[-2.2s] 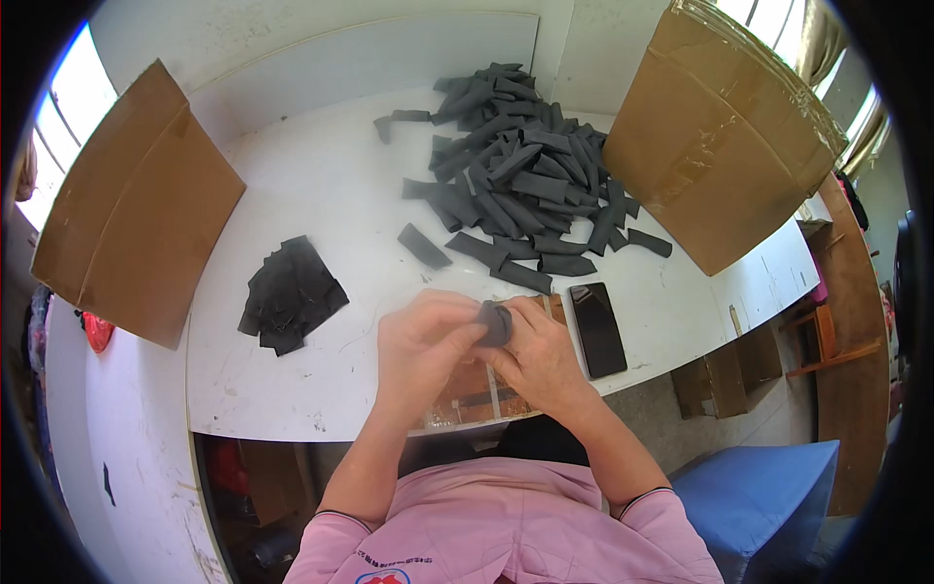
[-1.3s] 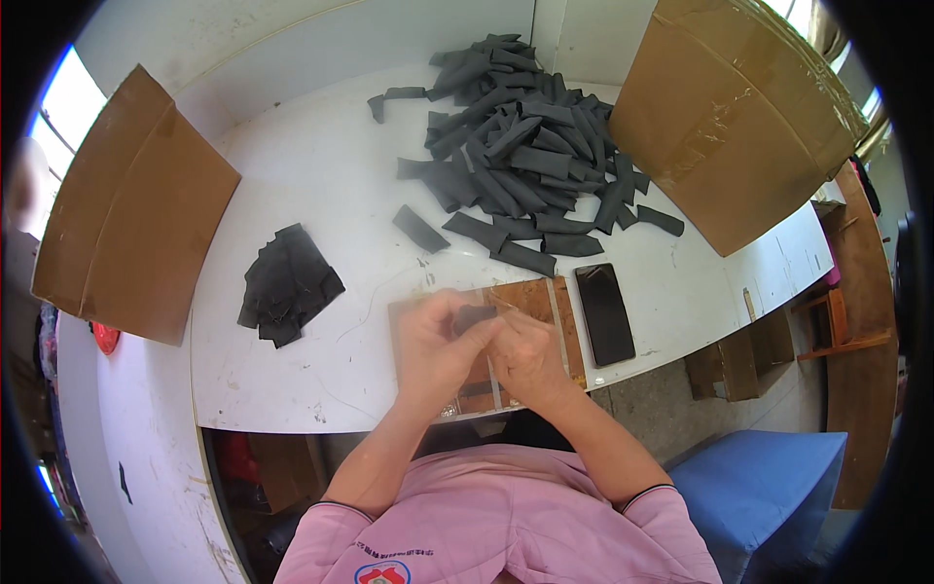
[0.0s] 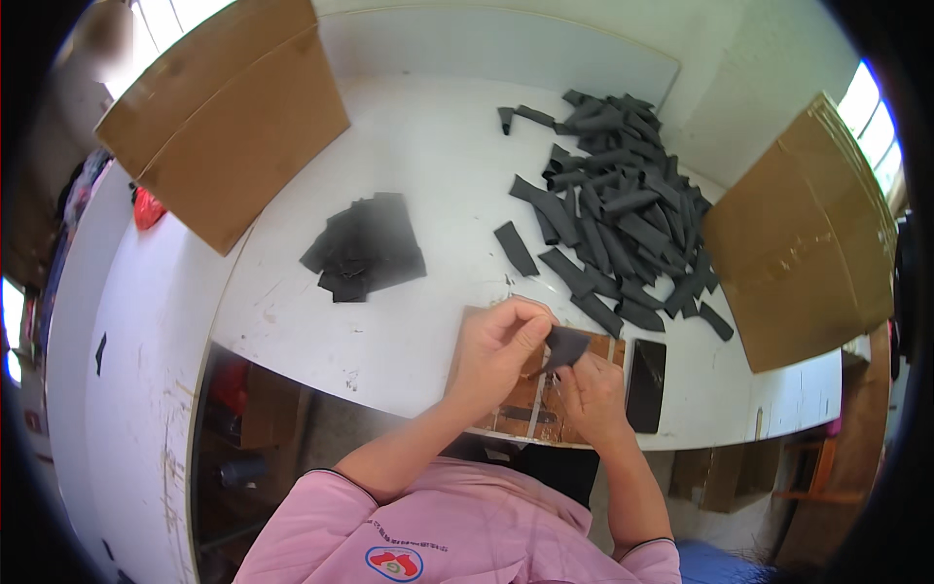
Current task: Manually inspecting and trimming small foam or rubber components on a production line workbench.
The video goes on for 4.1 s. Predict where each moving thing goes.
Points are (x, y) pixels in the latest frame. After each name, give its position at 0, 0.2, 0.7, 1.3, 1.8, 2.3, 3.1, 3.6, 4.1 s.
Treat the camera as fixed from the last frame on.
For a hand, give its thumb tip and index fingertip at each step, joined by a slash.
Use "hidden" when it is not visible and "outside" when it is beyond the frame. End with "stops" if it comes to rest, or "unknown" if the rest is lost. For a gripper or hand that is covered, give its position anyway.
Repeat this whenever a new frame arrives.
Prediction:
dark grey fabric sleeve: (565, 347) (708, 220) hidden hidden hidden hidden hidden hidden hidden
dark grey fabric sleeve: hidden hidden (401, 273) (517, 432) (527, 456) (525, 462) (513, 431) (512, 406) (507, 403)
left hand: (537, 321)/(541, 322) (473, 284)/(465, 271) (403, 258)/(398, 256) (494, 430)/(492, 425) (511, 421)/(515, 425) (505, 445)/(509, 440) (496, 434)/(499, 432) (495, 407)/(496, 403) (494, 406)/(498, 388)
right hand: (563, 367)/(573, 370) (669, 268)/(642, 273) (562, 395)/(549, 404) (516, 430)/(533, 396) (533, 445)/(532, 445) (527, 448)/(530, 452) (525, 430)/(538, 425) (512, 418)/(517, 411) (514, 414)/(512, 415)

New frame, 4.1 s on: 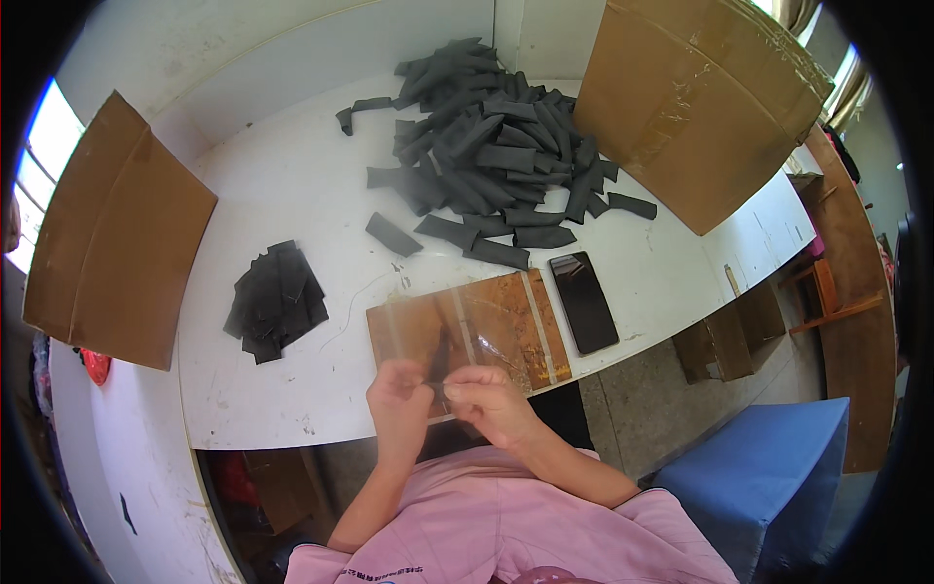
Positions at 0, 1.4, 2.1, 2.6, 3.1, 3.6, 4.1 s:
dark grey fabric sleeve: (439, 383) (445, 308) (453, 318) (453, 309) (456, 315) (445, 313) (527, 141)
left hand: (430, 390)/(425, 372) (418, 306)/(435, 284) (430, 317)/(432, 303) (464, 317)/(461, 308) (436, 306)/(441, 295) (415, 297)/(423, 290) (356, 292)/(349, 286)
right hand: (450, 390)/(450, 392) (459, 283)/(460, 305) (457, 321)/(467, 313) (454, 333)/(461, 324) (454, 335)/(468, 327) (448, 339)/(467, 337) (513, 189)/(492, 214)

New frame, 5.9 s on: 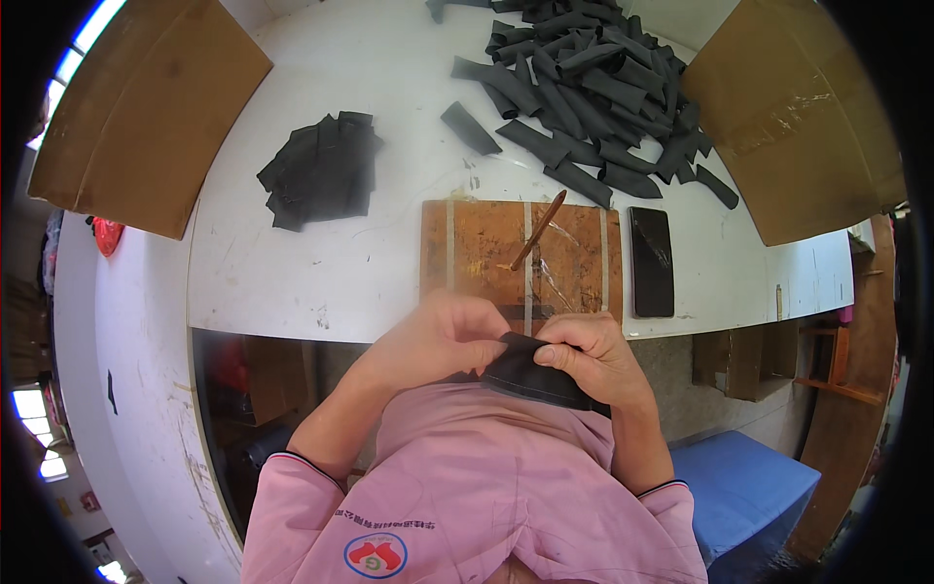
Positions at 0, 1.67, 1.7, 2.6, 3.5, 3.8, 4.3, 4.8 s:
dark grey fabric sleeve: (531, 372) (504, 309) (505, 310) (504, 384) (534, 382) (543, 193) (554, 234) (533, 234)
left hand: (502, 351)/(506, 348) (488, 327)/(485, 311) (487, 333)/(484, 316) (498, 389)/(527, 346) (508, 377)/(564, 328) (498, 168)/(538, 150) (542, 236)/(524, 186) (522, 222)/(525, 191)
right hand: (538, 357)/(540, 353) (519, 314)/(518, 328) (515, 318)/(514, 333) (521, 334)/(516, 343) (555, 331)/(553, 336) (566, 175)/(563, 206) (534, 199)/(533, 226) (540, 215)/(533, 225)

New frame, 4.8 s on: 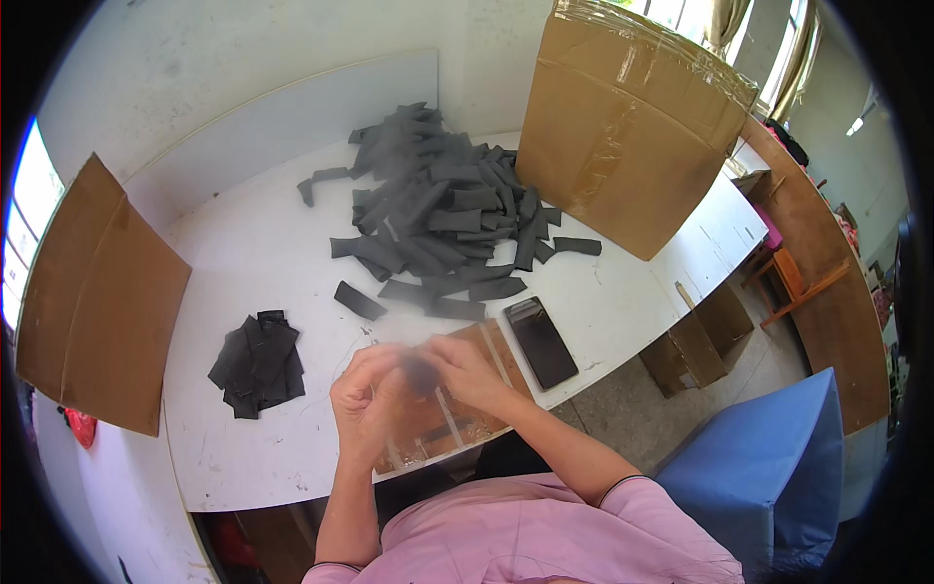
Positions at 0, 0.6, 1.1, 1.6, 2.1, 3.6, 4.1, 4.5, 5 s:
dark grey fabric sleeve: (419, 372) (404, 366) (424, 367) (396, 374) (413, 370) hidden hidden hidden hidden
left hand: (402, 370)/(397, 348) (405, 382)/(400, 342) (438, 374)/(436, 360) (361, 368)/(368, 361) (388, 367)/(391, 361) (434, 456)/(427, 435) (439, 454)/(435, 443) (438, 446)/(434, 441) (426, 446)/(425, 441)
right hand: (423, 355)/(423, 363) (418, 385)/(429, 377) (427, 383)/(427, 376) (413, 392)/(434, 388) (419, 390)/(431, 386) (456, 412)/(445, 407) (460, 409)/(453, 408) (456, 410)/(452, 409) (444, 446)/(455, 435)

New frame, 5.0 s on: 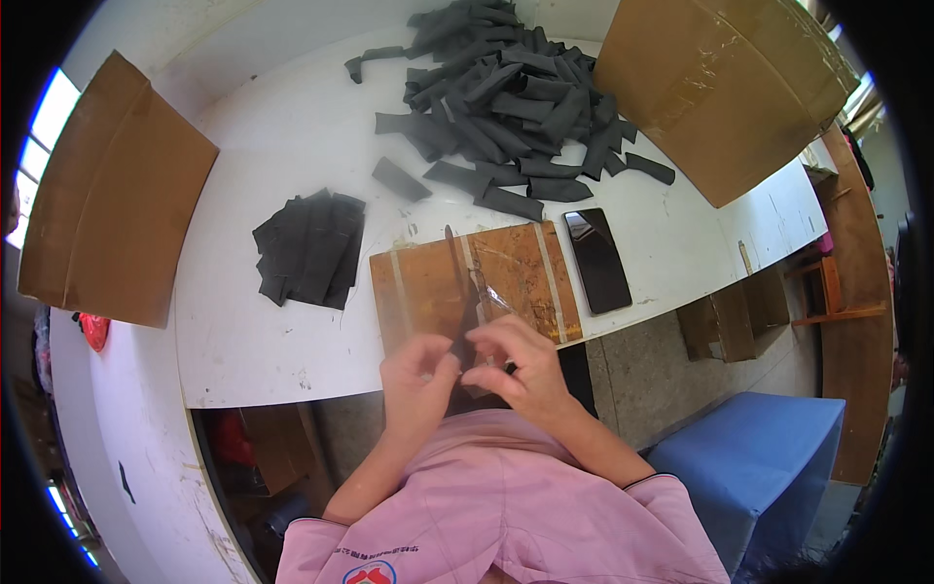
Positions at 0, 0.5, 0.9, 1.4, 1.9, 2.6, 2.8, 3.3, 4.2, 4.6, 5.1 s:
dark grey fabric sleeve: (467, 339) (465, 327) (468, 325) (478, 363) (449, 255) (460, 239) (458, 254) (458, 254) (466, 259) (471, 245) (473, 263)
left hand: (452, 355)/(452, 348) (452, 344)/(442, 329) (440, 344)/(435, 321) (474, 366)/(473, 335) (401, 249)/(440, 214) (424, 239)/(436, 211) (434, 255)/(434, 229) (433, 261)/(445, 240) (482, 258)/(469, 248) (492, 255)/(482, 248) (472, 245)/(474, 233)
right hand: (473, 359)/(489, 348) (476, 340)/(479, 330) (462, 349)/(461, 358) (485, 337)/(484, 342) (466, 223)/(474, 246) (461, 206)/(468, 234) (455, 232)/(464, 256) (465, 237)/(468, 258) (463, 285)/(477, 274) stops

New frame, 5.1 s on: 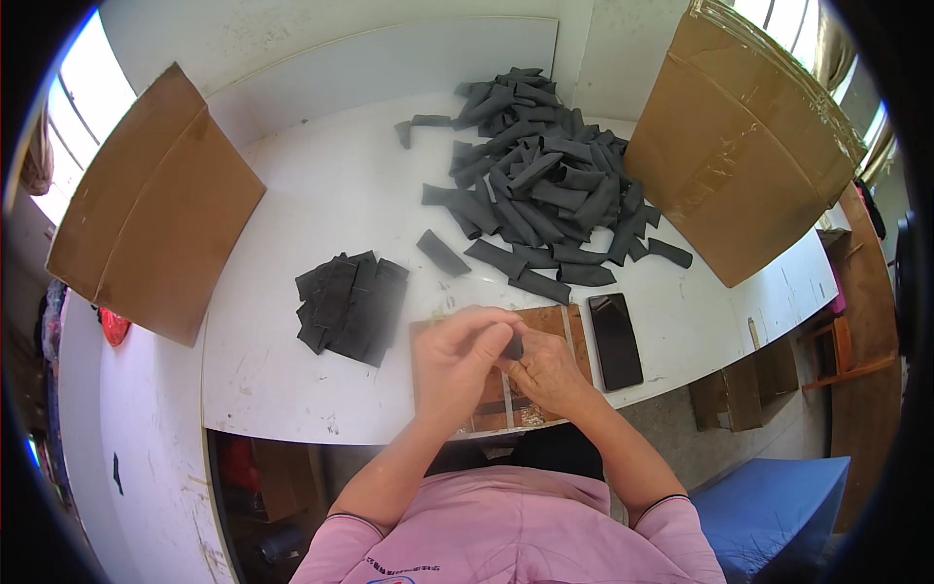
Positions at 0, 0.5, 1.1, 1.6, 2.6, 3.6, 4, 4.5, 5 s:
dark grey fabric sleeve: (509, 345) (487, 334) (499, 332) hidden hidden hidden hidden hidden hidden
dark grey fabric sleeve: hidden hidden hidden hidden (449, 338) (452, 345) (472, 372) (504, 395) (521, 397)
left hand: (513, 333)/(515, 323) (461, 316)/(473, 315) (476, 339)/(475, 340) (379, 336)/(370, 325) (445, 371)/(439, 359) (440, 395)/(444, 384) (445, 390)/(445, 385) (469, 423)/(474, 409) (486, 425)/(488, 417)
right hand: (498, 358)/(504, 351) (490, 358)/(509, 357) (497, 358)/(516, 358) (546, 323)/(542, 331) (483, 398)/(474, 410) (498, 401)/(489, 414) (492, 406)/(478, 413) (506, 408)/(495, 410) (515, 399)/(501, 408)

